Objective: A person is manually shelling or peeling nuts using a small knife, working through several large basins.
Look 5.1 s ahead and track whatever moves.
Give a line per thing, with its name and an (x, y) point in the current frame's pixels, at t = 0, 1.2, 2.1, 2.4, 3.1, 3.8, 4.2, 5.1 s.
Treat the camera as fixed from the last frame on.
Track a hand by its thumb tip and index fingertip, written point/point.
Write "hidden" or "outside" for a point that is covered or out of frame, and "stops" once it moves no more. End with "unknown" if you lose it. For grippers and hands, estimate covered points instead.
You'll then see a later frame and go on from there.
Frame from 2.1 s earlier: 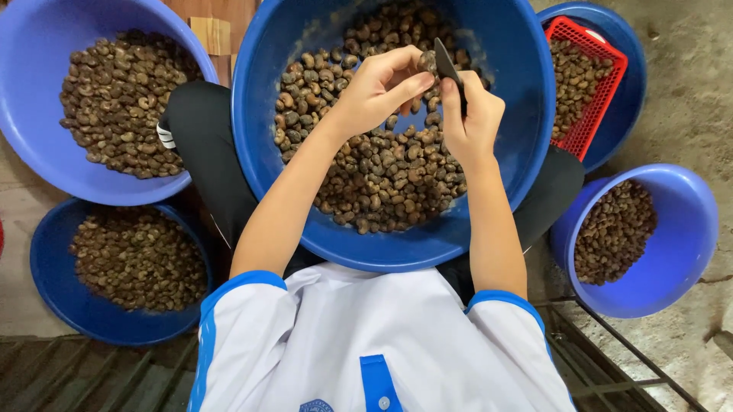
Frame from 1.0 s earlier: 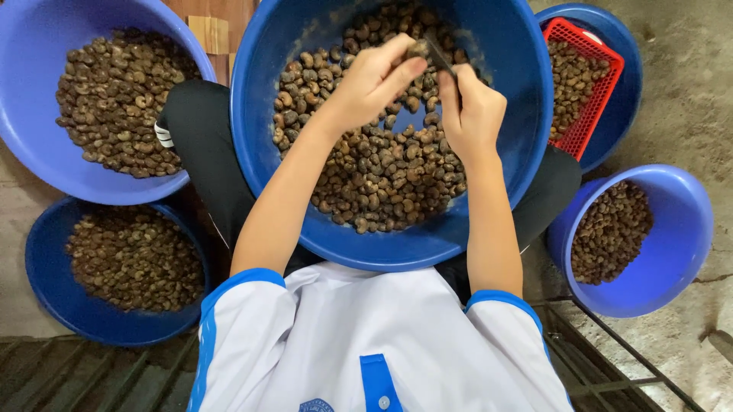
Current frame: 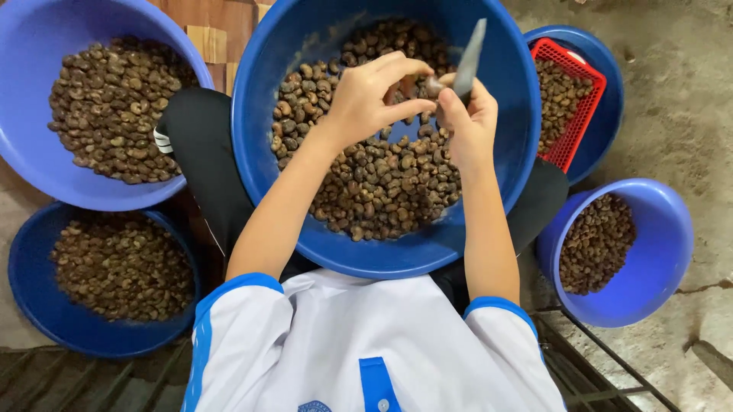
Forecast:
small dark knife: (468, 63) (487, 61) (583, 58) (545, 56) (519, 46) (454, 59) (464, 54) (453, 53)
brown cashew nut: hidden hidden hidden hidden hidden (425, 37) (445, 61) (433, 50)
left hand: (433, 106)/(428, 72) (437, 104)/(436, 75) (364, 81)/(372, 68) (417, 118)/(422, 116) (452, 102)/(462, 96) (419, 55)/(412, 13) (433, 71)/(430, 39) (428, 50)/(430, 72)
right hand: (444, 92)/(442, 82) (452, 83)/(461, 74) (567, 58)/(571, 43) (534, 52)/(536, 44) (506, 58)/(510, 63) (455, 76)/(458, 78) (462, 70)/(460, 84) (457, 68)/(449, 88)

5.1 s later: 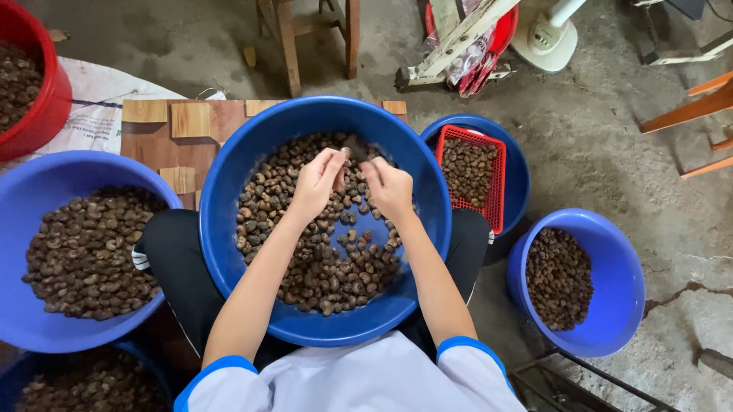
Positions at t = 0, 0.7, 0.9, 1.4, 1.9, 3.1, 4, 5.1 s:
brown cashew nut: (345, 153) (349, 160) (360, 179) (349, 163) (350, 168) (358, 166) (343, 154) (336, 152)
left hand: (341, 154)/(348, 168) (345, 165)/(352, 166) (360, 186)/(355, 172) (350, 169)/(351, 167) (347, 171)/(349, 176) (350, 164)/(359, 163) (341, 160)/(348, 160) (335, 163)/(334, 147)
right hand: (366, 161)/(367, 176) (365, 158)/(373, 179) (367, 163)/(372, 176) (376, 159)/(369, 174) (360, 161)/(359, 174) (354, 173)/(358, 162) (365, 165)/(374, 180) (364, 166)/(376, 179)

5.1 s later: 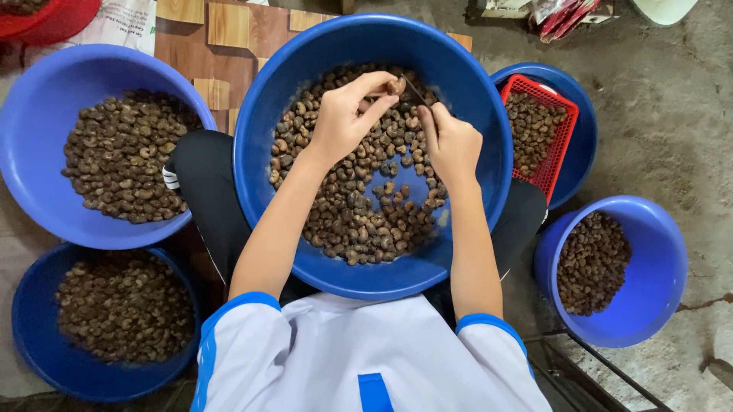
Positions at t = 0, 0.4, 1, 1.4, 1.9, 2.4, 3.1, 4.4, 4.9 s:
small dark knife: (418, 95) (434, 88) (412, 112) (418, 86) (568, 89) (579, 86) (463, 83) (443, 93) (454, 90)
brown cashew nut: (396, 86) (409, 114) (397, 104) (405, 108) hidden hidden hidden hidden hidden
left hand: (392, 100)/(395, 79) (400, 121)/(407, 107) (401, 110)/(398, 117) (396, 112)/(398, 116) (377, 99)/(354, 77) (439, 167)/(434, 166) (429, 109)/(432, 102) (419, 114)/(414, 104) (421, 117)/(427, 103)
right hand: (422, 108)/(432, 126) (431, 109)/(420, 115) (409, 115)/(411, 130) (419, 105)/(418, 123) (540, 86)/(551, 82) (553, 88)/(549, 86) (445, 101)/(446, 103) (442, 104)/(433, 123) (434, 106)/(431, 113)

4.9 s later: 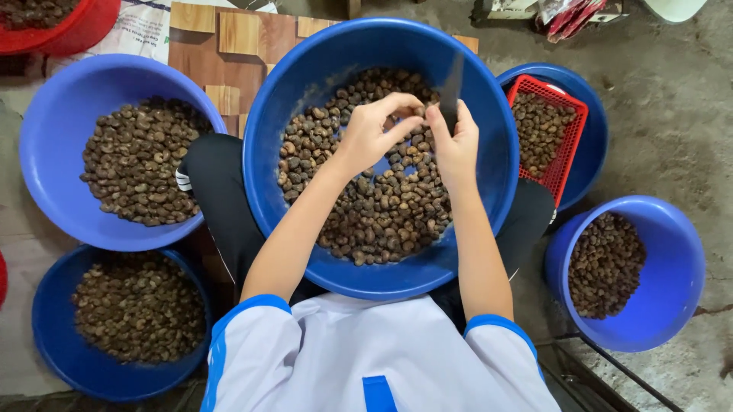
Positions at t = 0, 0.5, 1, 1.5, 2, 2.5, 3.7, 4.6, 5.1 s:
small dark knife: (451, 92) (428, 98) (431, 92) (454, 88) (413, 100) (439, 89) (456, 93) (451, 90) (460, 107)
brown cashew nut: (424, 111) (398, 85) (415, 119) (426, 113) (398, 96) (423, 114) (422, 109) (429, 119) (436, 121)
left hand: (418, 119)/(423, 105) (392, 97)/(392, 81) (408, 122)/(416, 112) (424, 119)/(431, 104) (398, 102)/(394, 101) (422, 128)/(425, 122) (421, 122)/(424, 106) (425, 129)/(431, 111) (417, 120)/(434, 136)
right hand: (432, 108)/(429, 115) (428, 109)/(437, 119) (426, 113)/(418, 116) (441, 107)/(432, 114) (423, 110)/(434, 122) (424, 112)/(428, 111) (433, 118)/(434, 111) (440, 115)/(432, 108) (439, 121)/(432, 113)

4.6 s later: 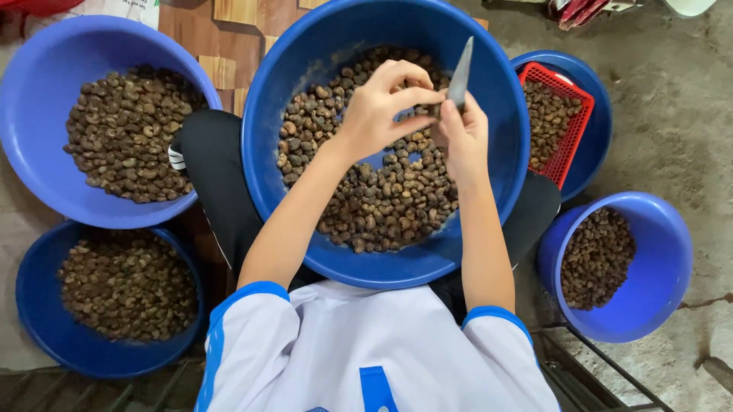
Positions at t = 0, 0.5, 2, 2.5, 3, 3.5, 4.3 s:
small dark knife: (460, 76) (468, 94) (453, 85) (466, 81) (444, 83) (558, 73) (577, 74)
brown cashew nut: (436, 105) (443, 108) (429, 104) (430, 108) (417, 82) hidden hidden
left hand: (432, 116)/(441, 98) (423, 106)/(439, 124) (430, 117)/(425, 109) (439, 121)/(448, 98) (418, 95)/(418, 94) (420, 86)/(401, 65) (424, 211)/(420, 198)
right hand: (447, 102)/(439, 93) (446, 108)/(438, 99) (450, 101)/(439, 115) (447, 111)/(435, 107) (441, 96)/(444, 106) (538, 70)/(550, 57) (556, 76)/(551, 77)

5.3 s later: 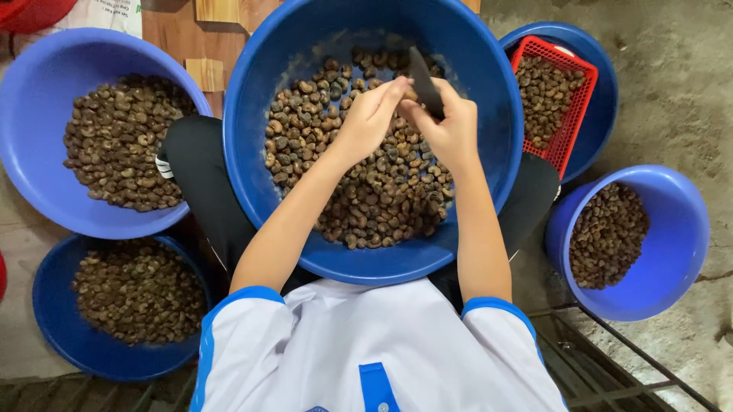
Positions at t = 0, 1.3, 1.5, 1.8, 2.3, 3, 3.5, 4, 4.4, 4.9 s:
small dark knife: (424, 82) (443, 70) (439, 71) (422, 71) (442, 67) (428, 73) (628, 71) (437, 71) (409, 95) (429, 86)
brown cashew nut: (409, 85) (416, 100) (410, 86) (392, 72) (416, 110) (410, 100) hidden hidden hidden hidden
brown cashew nut: hidden hidden hidden hidden hidden hidden hidden (409, 100) (380, 75) (392, 84)
left hand: (399, 83)/(422, 90) (410, 110)/(413, 93) (406, 103)/(406, 79) (389, 86)/(387, 64) (419, 122)/(421, 95) (406, 110)/(403, 114) (398, 147)/(395, 140) (404, 111)/(407, 91) (380, 86)/(377, 64) (384, 95)/(389, 76)
right hand: (407, 105)/(414, 81) (426, 92)/(421, 100) (431, 90)/(427, 92) (428, 91)/(431, 104) (430, 98)/(417, 107) (428, 91)/(427, 99) (605, 68)/(608, 57) (418, 96)/(421, 91) (415, 107)/(420, 116) (429, 102)/(430, 108)

